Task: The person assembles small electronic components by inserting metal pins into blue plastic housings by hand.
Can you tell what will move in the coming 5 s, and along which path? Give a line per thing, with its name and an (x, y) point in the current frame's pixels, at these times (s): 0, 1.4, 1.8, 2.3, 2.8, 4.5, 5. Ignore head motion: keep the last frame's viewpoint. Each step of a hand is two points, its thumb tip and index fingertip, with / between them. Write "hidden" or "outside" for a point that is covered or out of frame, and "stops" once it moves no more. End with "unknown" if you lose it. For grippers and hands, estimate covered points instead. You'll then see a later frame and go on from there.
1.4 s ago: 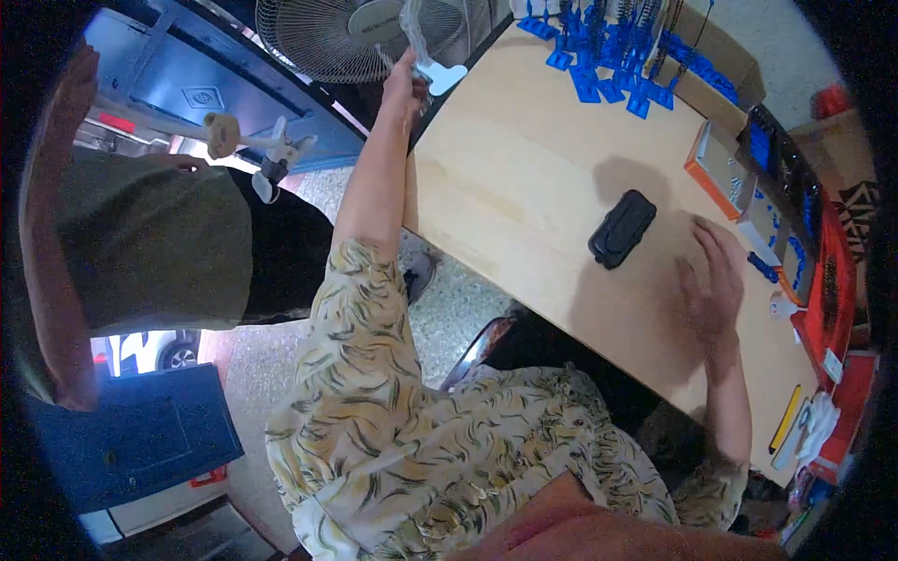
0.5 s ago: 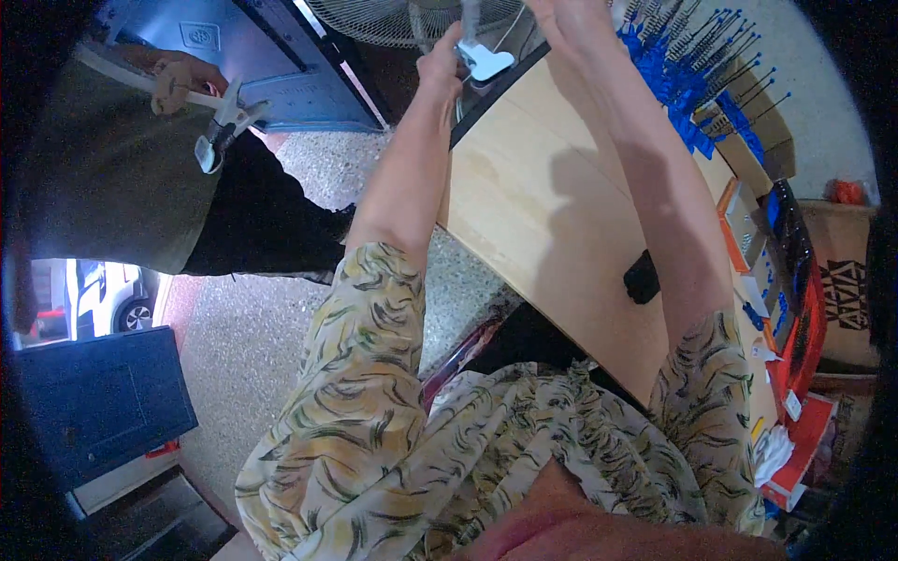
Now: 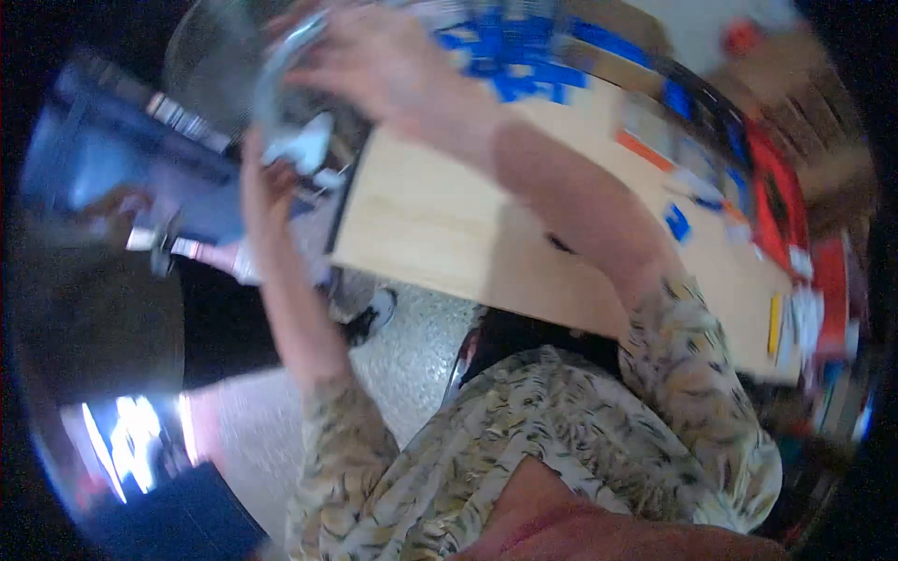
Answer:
white clip-on gooseneck lamp with cord: (274, 98) (761, 341) (807, 365) (826, 347) (826, 324) (828, 325) (816, 313)
left hand: (252, 134)/(269, 135) (695, 371)/(707, 359) (666, 392)/(712, 399) (697, 408)/(733, 420) (702, 385)/(725, 392) (722, 383)/(726, 387) (797, 316)/(805, 311)
right hand: (325, 7)/(289, 19) (826, 257)/(811, 252) (838, 281)/(825, 288) (826, 294)/(829, 289) (795, 284)/(796, 285) unknown

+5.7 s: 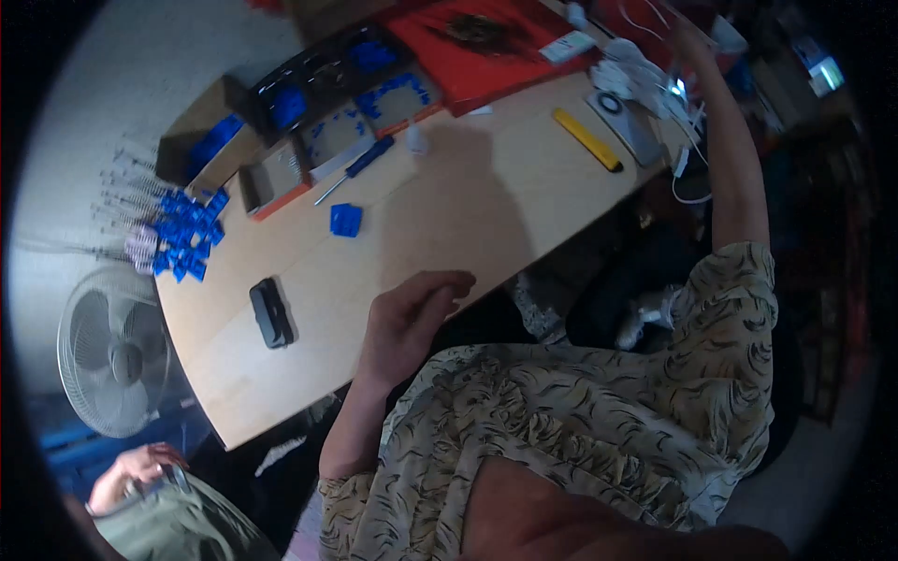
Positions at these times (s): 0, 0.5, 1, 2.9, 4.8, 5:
white clip-on gooseneck lamp with cord: (676, 81) (591, 65) (579, 53) (579, 53) hidden hidden
left hand: (450, 298)/(467, 285) (399, 339)/(406, 320) (379, 350)/(386, 328) unknown
right hand: (677, 38)/(682, 33) (588, 41)/(594, 25) (561, 3)/outside (333, 349)/(348, 335) (332, 324)/(341, 316) (330, 321)/(341, 315)

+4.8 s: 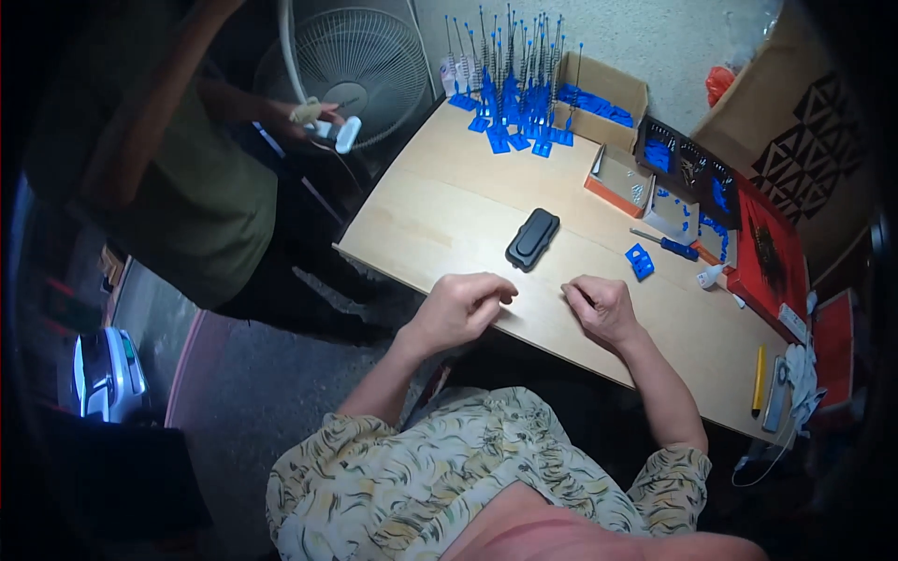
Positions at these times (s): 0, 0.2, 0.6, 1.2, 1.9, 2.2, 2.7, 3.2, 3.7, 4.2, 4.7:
left hand: (493, 292)/(511, 288) (484, 293)/(500, 291) (503, 292)/(516, 290) (503, 287)/(518, 286) (504, 283)/(518, 280) (503, 293)/(516, 288) (505, 289)/(519, 284) (480, 263)/(497, 255) (392, 199)/(398, 189) (382, 207)/(387, 198) (389, 209)/(394, 202)

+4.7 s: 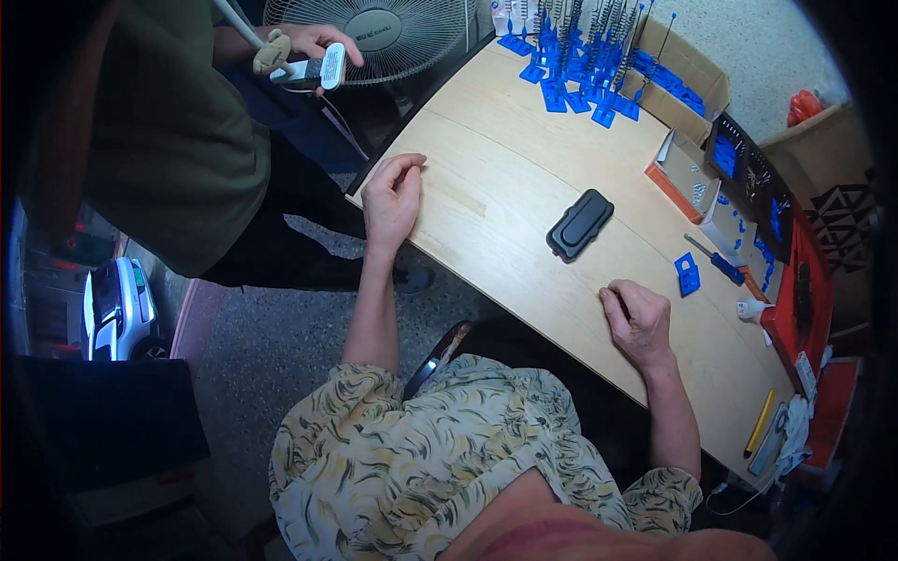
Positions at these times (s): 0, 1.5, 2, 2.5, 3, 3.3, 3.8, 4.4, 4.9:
left hand: (415, 168)/(421, 159) (408, 169)/(416, 160) (414, 169)/(419, 160) (400, 155)/(406, 144) (390, 138)/(396, 129) (384, 142)/(389, 133) (382, 135)/(386, 126) (383, 92)/(385, 112) (384, 121)/(389, 135)

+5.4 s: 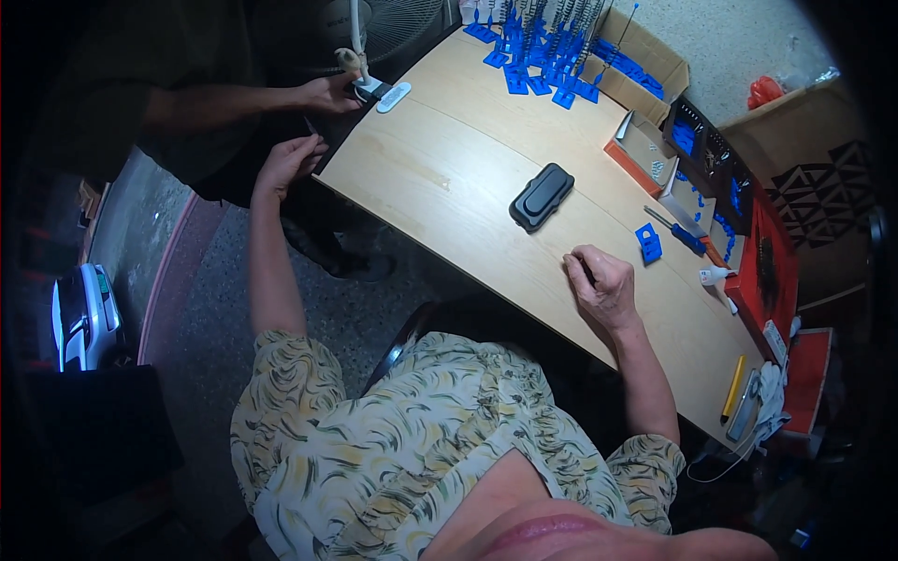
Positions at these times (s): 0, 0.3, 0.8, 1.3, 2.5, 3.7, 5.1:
black oblong plastic case: (542, 196) (542, 196) (542, 196) (542, 196) (542, 196) (559, 193) (562, 192)
left hand: (315, 136)/(321, 141) (321, 142)/(327, 148) (342, 122)/(342, 126) (347, 125)/(343, 127) (464, 139)/(460, 114) (560, 207)/(553, 166) (548, 220)/(553, 187)

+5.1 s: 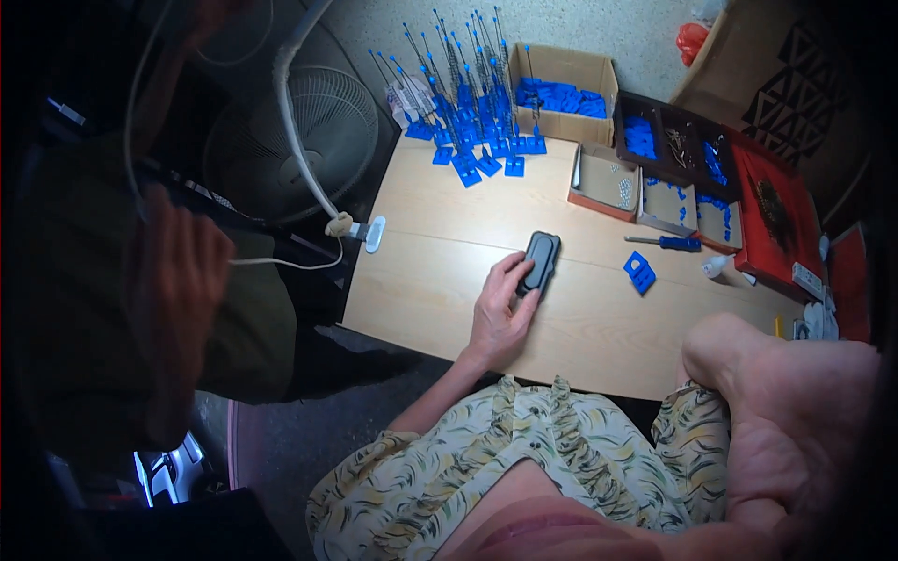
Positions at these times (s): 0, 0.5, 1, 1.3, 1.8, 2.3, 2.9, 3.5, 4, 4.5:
left hand: (535, 294)/(528, 263) (533, 295)/(528, 266) (535, 290)/(528, 259) (542, 292)/(534, 258) (452, 395)/(441, 342) (346, 252)/(360, 272) (458, 137)/(479, 130) (531, 93)/(561, 95) (510, 191)/(518, 187) (544, 229)/(537, 212)

